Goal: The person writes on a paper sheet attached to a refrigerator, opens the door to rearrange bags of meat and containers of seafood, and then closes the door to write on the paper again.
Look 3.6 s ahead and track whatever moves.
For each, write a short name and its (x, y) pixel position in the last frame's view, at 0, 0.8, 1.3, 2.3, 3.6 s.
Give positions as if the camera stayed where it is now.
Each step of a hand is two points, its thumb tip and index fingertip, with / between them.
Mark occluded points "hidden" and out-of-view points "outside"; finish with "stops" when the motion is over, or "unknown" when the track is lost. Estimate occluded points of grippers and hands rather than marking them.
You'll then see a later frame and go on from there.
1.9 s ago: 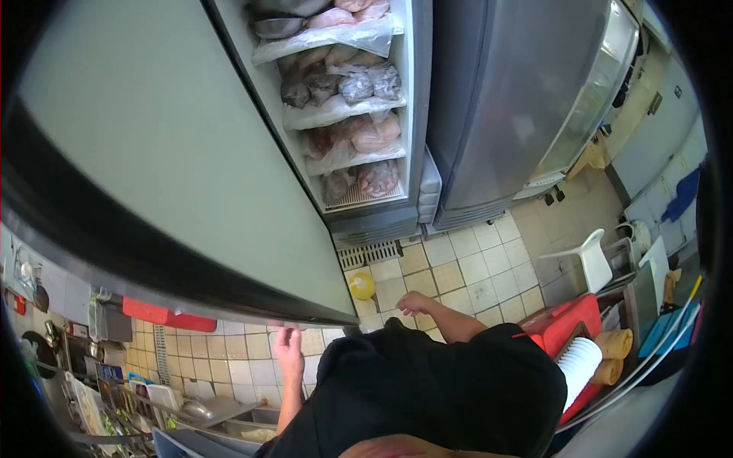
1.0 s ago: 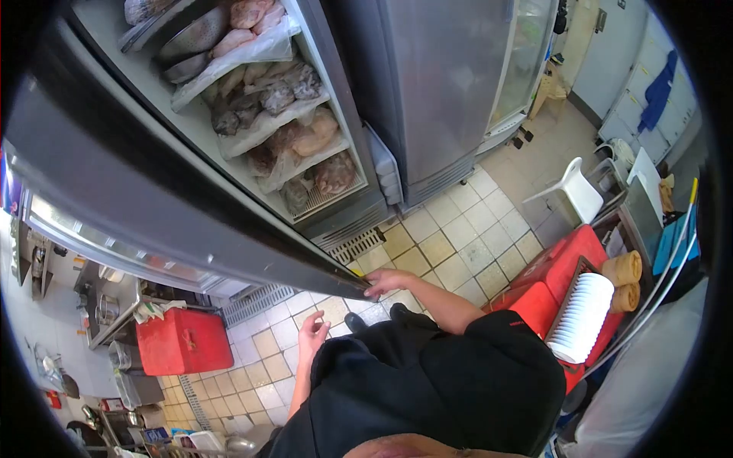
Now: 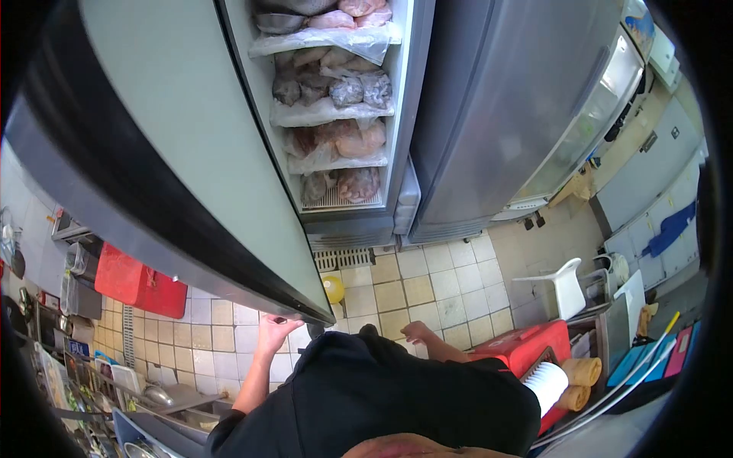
grey refrigerator door: (183, 160) (342, 108) stops
yellow pencil: hidden (199, 35) (199, 35) (190, 16) (320, 78)
left hand: (300, 324)/(296, 315) (317, 315)/(311, 298) (283, 292)/(279, 278) (251, 279)/(248, 271) (263, 328)/(263, 331)
right hand: (403, 343)/(402, 336) (388, 314)/(388, 317) (282, 187)/(289, 192) (194, 8)/(200, 11) (318, 81)/(326, 82)

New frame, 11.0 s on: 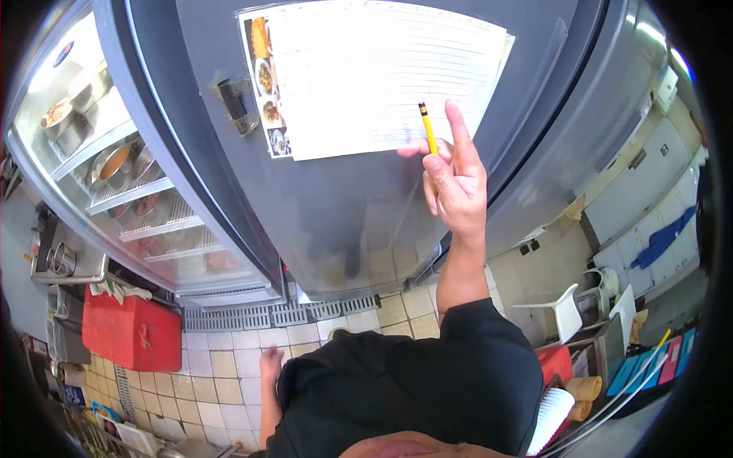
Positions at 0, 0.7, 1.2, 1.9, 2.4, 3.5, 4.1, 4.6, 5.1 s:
yellow pencil: (432, 142) (414, 143) (381, 123) (383, 123) (388, 120) (425, 142) (403, 124) (399, 125) (408, 123)
right hand: (435, 151)/(433, 115) (387, 122)/(384, 109) (357, 104)/(354, 95) (357, 107)/(357, 99) (361, 104)/(362, 96) (392, 118)/(385, 115) (366, 97)/(374, 97) (362, 97)/(371, 96) (369, 100)/(378, 98)

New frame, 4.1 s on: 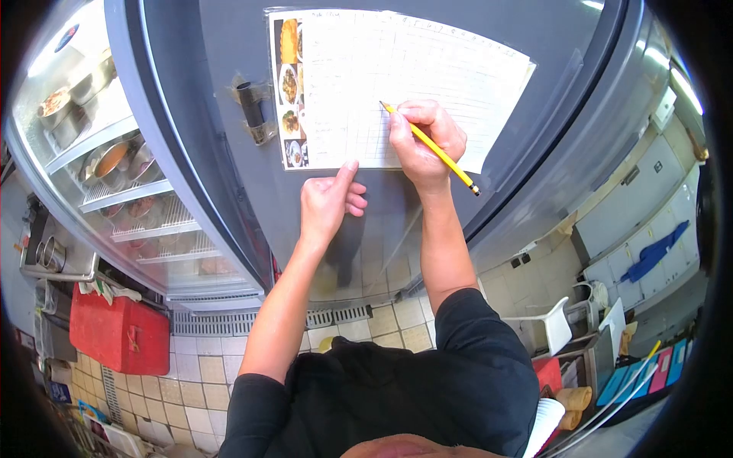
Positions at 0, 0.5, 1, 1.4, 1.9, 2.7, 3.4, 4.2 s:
yellow pencil: (429, 145) (425, 146) (433, 145) (449, 144) (437, 150) stops
right hand: (393, 115)/(403, 116) (389, 114)/(400, 115) (395, 117)/(406, 117) (413, 120)/(422, 122) (405, 119)/(415, 122) (405, 117)/(415, 122) (402, 113)/(412, 118) (402, 111)/(412, 118)

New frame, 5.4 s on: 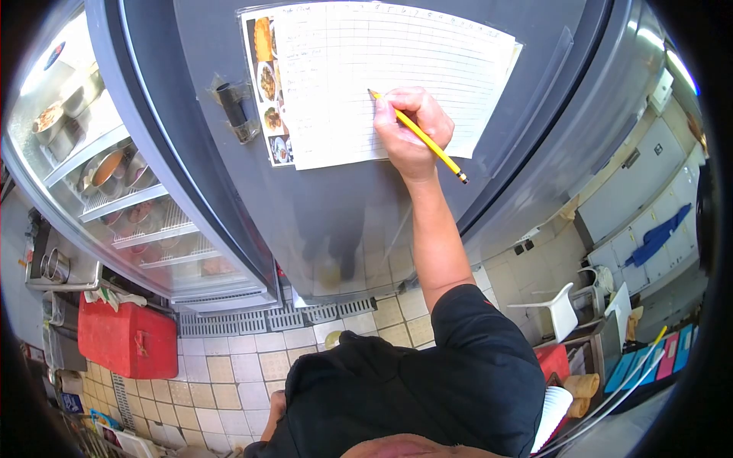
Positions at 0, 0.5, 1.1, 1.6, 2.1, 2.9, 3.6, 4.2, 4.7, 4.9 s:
yellow pencil: (417, 134) (417, 134) (417, 134) (419, 134) (430, 134) (530, 182) (430, 146) (417, 142) (418, 140) (427, 141)
left hand: (289, 387)/(289, 391) (289, 386)/(287, 391) (287, 384)/(286, 387) (288, 384)/(288, 388) (289, 384)/(288, 388) (289, 395)/(291, 398) (298, 400)/(298, 404) (295, 401)/(295, 404) stops
right hand: (382, 101)/(392, 106) (382, 101)/(392, 107) (383, 100)/(393, 105) (384, 101)/(395, 106) (389, 105)/(400, 110) (532, 149)/(528, 139) (399, 120)/(401, 115) (386, 113)/(392, 111) (384, 110)/(393, 110) (389, 116)/(396, 116)

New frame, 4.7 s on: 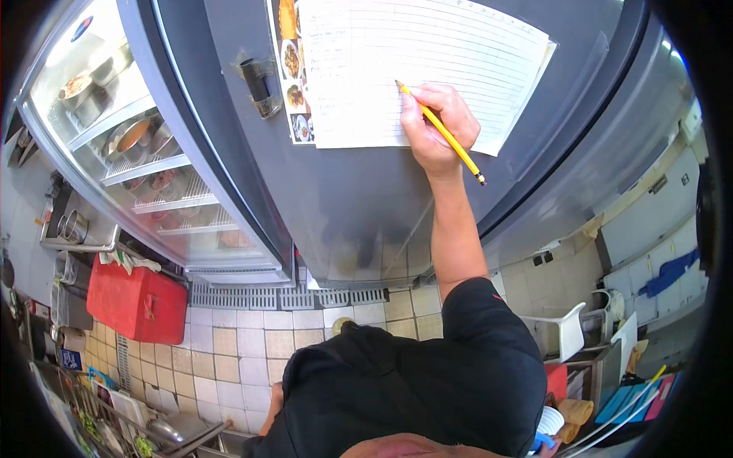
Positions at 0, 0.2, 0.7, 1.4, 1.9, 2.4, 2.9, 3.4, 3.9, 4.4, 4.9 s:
grey refrigerator door: (389, 158) (389, 158) (389, 158) (395, 157) (393, 156) (404, 163) (418, 207) (408, 254) (420, 287) (443, 325) (249, 170)
yellow pencil: (440, 131) (449, 132) (565, 168) (551, 165) (554, 164) (563, 185) (567, 205) (571, 216) (589, 283) (563, 376) (540, 402)
left hand: (289, 379)/(288, 382) (288, 378)/(288, 382) (288, 374)/(289, 378) (298, 378)/(295, 378) (301, 378)/(302, 380) (289, 396)/(290, 397) (298, 386)/(296, 386) (300, 406)/(297, 405) (289, 393)/(289, 393) (315, 383)/(314, 380) (377, 401)/(359, 375)
right hand: (408, 97)/(417, 97) (412, 103)/(419, 103) (571, 140)/(572, 131) (558, 140)/(541, 126) (561, 137)/(542, 125) (566, 161)/(552, 156) (573, 173)/(558, 165) (576, 194)/(561, 176) (593, 258)/(581, 241) (567, 343)/(559, 341) (522, 399)/(524, 383)

